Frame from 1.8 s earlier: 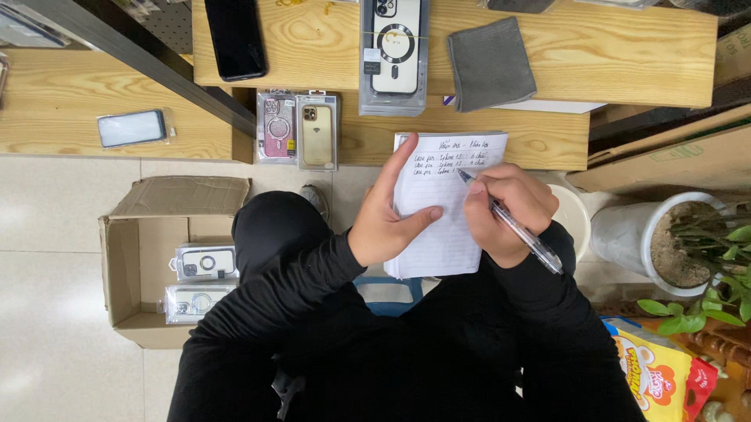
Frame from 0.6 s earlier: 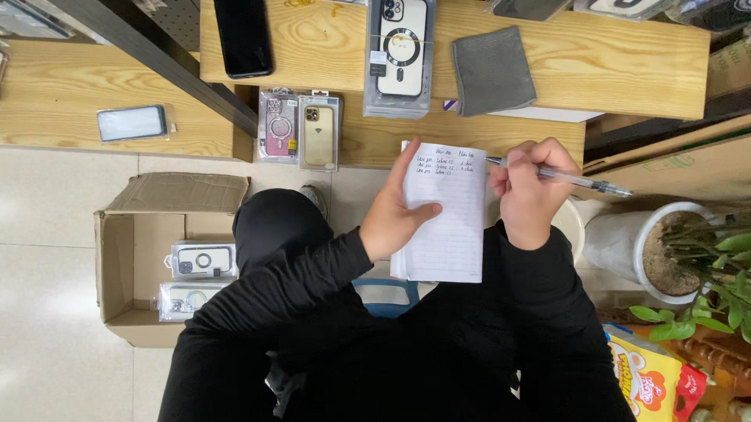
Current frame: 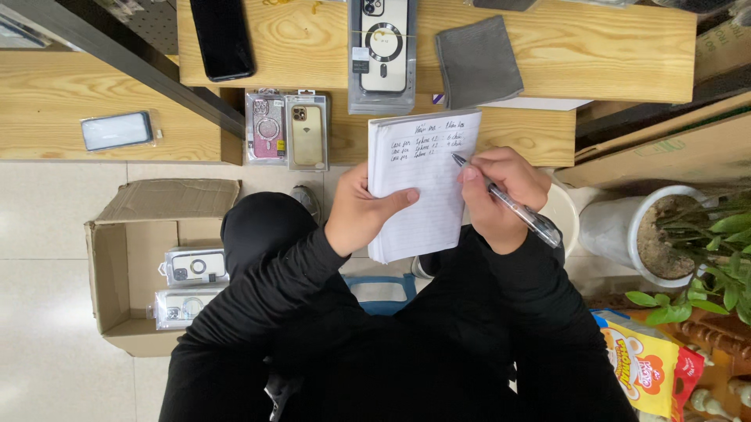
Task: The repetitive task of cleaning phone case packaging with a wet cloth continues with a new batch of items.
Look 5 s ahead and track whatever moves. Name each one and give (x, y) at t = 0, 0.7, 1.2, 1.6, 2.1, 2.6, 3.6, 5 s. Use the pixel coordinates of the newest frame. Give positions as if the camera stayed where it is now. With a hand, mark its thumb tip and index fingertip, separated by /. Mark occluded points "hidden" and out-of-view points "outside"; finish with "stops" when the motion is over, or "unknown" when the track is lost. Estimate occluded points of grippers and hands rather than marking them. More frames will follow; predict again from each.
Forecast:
white lined notebook: (421, 185) (429, 192) (430, 193) (432, 194) (431, 196) (431, 196) (432, 197) (386, 168)
clear ballpoint pen: (507, 200) (499, 208) (510, 211) (507, 212) (512, 214) (516, 216) (521, 216) (483, 221)
left hand: (423, 196)/(414, 168) (421, 199)/(418, 182) (421, 201)/(418, 182) (422, 205)/(420, 183) (418, 207)/(419, 186) (415, 209)/(414, 191) (416, 209)/(415, 191) (392, 158)/(386, 143)
right hand: (469, 165)/(472, 178) (459, 171)/(465, 183) (472, 171)/(476, 187) (470, 172)/(476, 194) (476, 171)/(481, 198) (482, 170)/(487, 200) (484, 171)/(489, 200) (472, 178)/(473, 214)

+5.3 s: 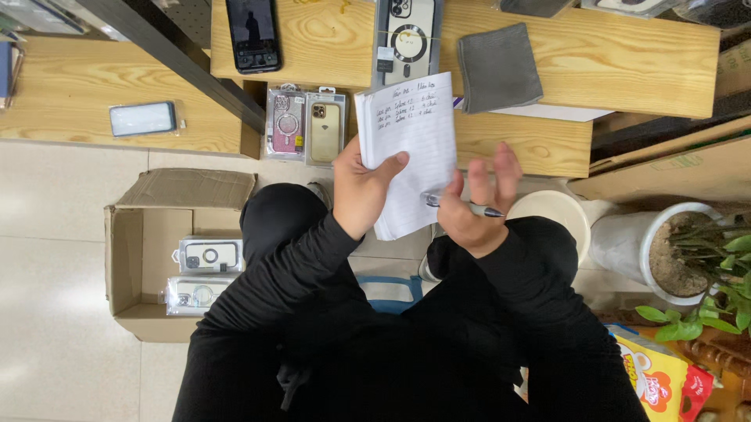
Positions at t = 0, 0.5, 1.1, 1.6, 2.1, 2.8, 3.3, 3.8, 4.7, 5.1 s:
white lined notebook: (408, 155) (407, 151) (602, 73) (586, 63) (602, 124) stops
clear ballpoint pen: (465, 206) (482, 175) (629, 101) (580, 65) (589, 62) (601, 7) stops
stack of packaged black-ring phone cases: (407, 43) (407, 43) (407, 43) (419, 48) (434, 125) (417, 172) (86, 158) (152, 201) (176, 235) (185, 233)
left hand: (407, 151)/(399, 138) (409, 148)/(397, 131) (379, 91)/(351, 77) (386, 87)/(373, 92) (412, 156)/(409, 163) (391, 166)/(381, 131) (78, 147)/(92, 135) (141, 206)/(153, 220) (212, 247)/(195, 254) (194, 251)/(186, 254)
right hand: (463, 177)/(446, 189) (452, 167)/(458, 148) (611, 90)/(624, 88) (596, 73)/(614, 70) (572, 83)/(595, 62) (435, 186)/(424, 158) (417, 239)/(405, 216) (409, 230)/(400, 217) (405, 238)/(398, 225) (406, 237)/(399, 224)

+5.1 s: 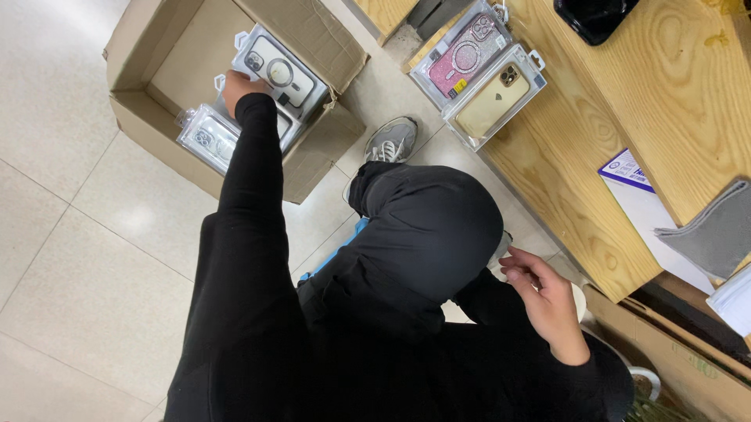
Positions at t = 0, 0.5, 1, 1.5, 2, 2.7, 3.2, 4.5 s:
stack of packaged black-ring phone cases: (280, 73) (283, 65) (429, 195) stops
packaged gold phone case: (494, 97) (494, 97) (494, 97) (454, 91) (419, 87) outside outside (696, 289)
grey cleaning cloth: (716, 232) (716, 232) (716, 232) (716, 232) (716, 232) (746, 190) outside (646, 280)
left hand: (259, 86)/(247, 81) (315, 103)/(293, 48) (300, 140)/(276, 111) (439, 127)/(418, 127) (377, 139)/(369, 130) outside outside outside
right hand: (512, 278)/(508, 255) (508, 272)/(507, 252) (546, 308)/(548, 280) (589, 338)/(591, 308) (627, 349)/(629, 318) outside/(724, 241) outside (623, 360)/(696, 320)

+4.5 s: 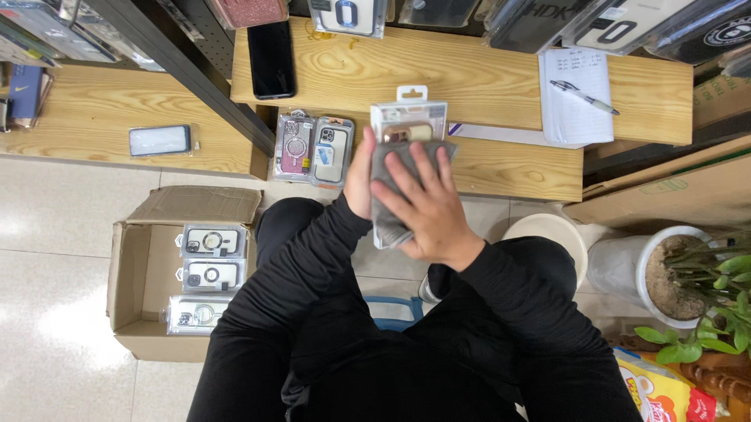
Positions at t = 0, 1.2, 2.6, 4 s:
packaged gold phone case: (410, 170) (413, 180) (440, 155) (394, 132)
grey cleaning cloth: (406, 188) (405, 197) (473, 184) (438, 171)
left hand: (369, 125)/(418, 123) (375, 130)/(421, 131) (448, 203)/(425, 130) (416, 157)/(397, 111)
right hand: (381, 244)/(367, 189) (385, 252)/(366, 205) (491, 201)/(462, 152) (429, 199)/(432, 160)

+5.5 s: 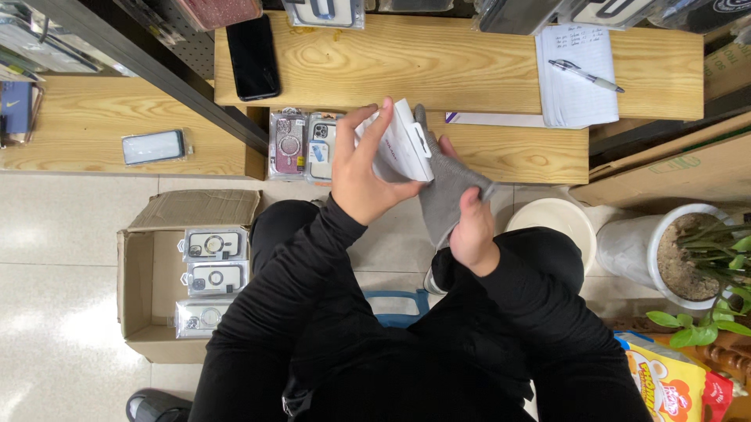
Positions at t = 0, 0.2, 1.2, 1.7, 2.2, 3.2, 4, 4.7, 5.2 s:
packaged gold phone case: (394, 145) (414, 165) (423, 186) (390, 151) (375, 142) (348, 170) (353, 142) (358, 136) (412, 155)
grey cleaning cloth: (451, 185) (461, 169) (473, 173) (454, 185) (448, 183) (416, 145) (462, 170) (423, 172) (478, 147)
left hand: (426, 181)/(389, 107) (439, 203)/(414, 126) (435, 237)/(429, 146) (426, 192)/(392, 112) (413, 174)/(375, 107) (436, 191)/(399, 125) (405, 167)/(364, 101) (401, 160)/(356, 94) (437, 204)/(402, 118)
right hand: (474, 196)/(446, 147) (489, 176)/(452, 126) (507, 184)/(451, 138) (484, 185)/(438, 142) (476, 184)/(440, 149) (420, 191)/(412, 138) (497, 146)/(477, 134) (423, 212)/(406, 169) (534, 138)/(474, 104)

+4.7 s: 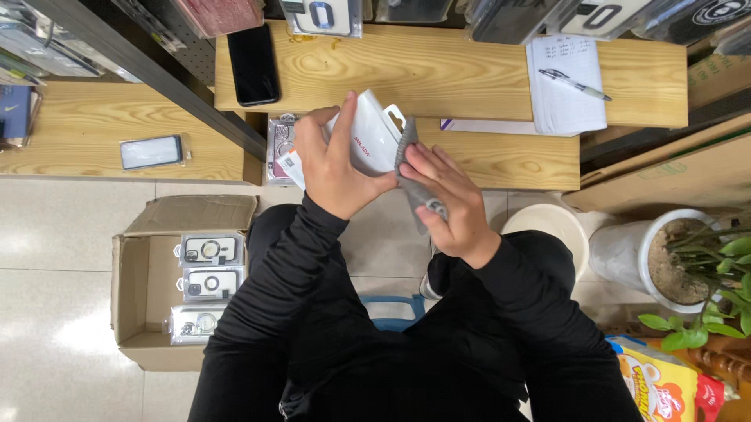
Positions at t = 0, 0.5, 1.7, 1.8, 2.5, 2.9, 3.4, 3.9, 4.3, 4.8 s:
packaged gold phone case: (356, 141) (407, 160) (413, 192) (416, 195) (402, 189) (405, 212) (381, 175) (336, 145) (404, 218) (362, 155)
grey cleaning cloth: (418, 176) (471, 151) (463, 173) (464, 172) (459, 165) (419, 155) (384, 193) (429, 205) (413, 163) (377, 214)
left hand: (397, 164)/(353, 100) (432, 208)/(398, 124) (417, 224)/(430, 156) (416, 232)/(434, 163) (398, 198)/(426, 146) (387, 166)/(425, 167) (331, 130)/(398, 136) (279, 109)/(337, 89) (397, 148)/(436, 144) (309, 113)/(375, 107)
right hand: (418, 214)/(402, 173) (525, 144)/(467, 111) (508, 184)/(448, 138) (503, 180)/(447, 136) (505, 163)/(474, 140) (394, 210)/(409, 147) (369, 252)/(349, 211) (467, 197)/(437, 194) (395, 213)/(405, 145) (361, 269)/(340, 237)

